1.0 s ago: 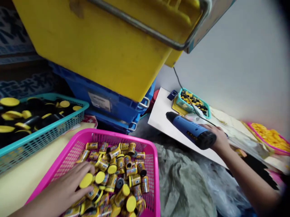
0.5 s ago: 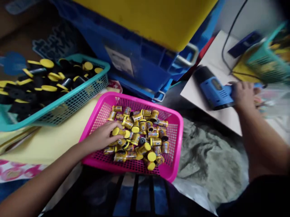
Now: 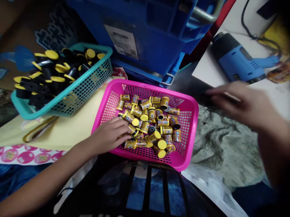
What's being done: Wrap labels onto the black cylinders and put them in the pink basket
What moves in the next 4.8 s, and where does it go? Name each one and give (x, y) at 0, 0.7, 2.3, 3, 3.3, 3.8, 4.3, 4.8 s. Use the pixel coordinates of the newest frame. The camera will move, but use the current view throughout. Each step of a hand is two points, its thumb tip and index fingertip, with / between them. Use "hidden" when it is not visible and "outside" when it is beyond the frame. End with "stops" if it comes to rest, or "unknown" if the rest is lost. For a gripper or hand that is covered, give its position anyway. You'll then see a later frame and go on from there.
pile of yellow-labelled cylinders: (149, 125) (143, 129) (139, 129) (144, 128) (140, 130) (142, 129) (136, 130) (137, 132)
left hand: (131, 139)/(131, 135) (128, 150)/(133, 149) (122, 124)/(125, 124) (126, 137)/(126, 130) (124, 137)/(126, 129) (117, 137)/(119, 137) (116, 134)/(120, 134) (120, 140)/(125, 140)
right hand: (201, 116)/(193, 109) (149, 148)/(149, 144) (144, 127)/(141, 118) (140, 135)/(138, 130) (149, 141)/(145, 129) (124, 130)/(127, 123) (131, 138)/(127, 127) (149, 137)/(151, 127)

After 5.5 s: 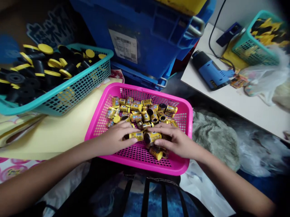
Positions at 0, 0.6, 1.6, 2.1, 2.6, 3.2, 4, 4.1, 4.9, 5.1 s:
pile of yellow-labelled cylinders: (143, 124) (143, 124) (145, 122) (145, 122) (143, 123) (142, 127) (143, 124) (141, 127) (147, 128) (147, 127)
left hand: (136, 139)/(140, 131) (122, 132)/(120, 123) (123, 138)/(115, 139) (124, 144)/(129, 135) (122, 147)/(128, 142) (129, 115)/(129, 108) (129, 105)/(129, 104) (129, 102)/(131, 100) (137, 113)/(132, 109) (115, 109)/(120, 106)
right hand: (154, 142)/(147, 132) (168, 137)/(166, 126) (190, 128)/(179, 127) (168, 153)/(162, 153) (158, 146)/(160, 139) (164, 120)/(166, 112) (180, 119)/(178, 115) (181, 112)/(180, 107) (170, 113)/(166, 112) (179, 113)/(175, 105)

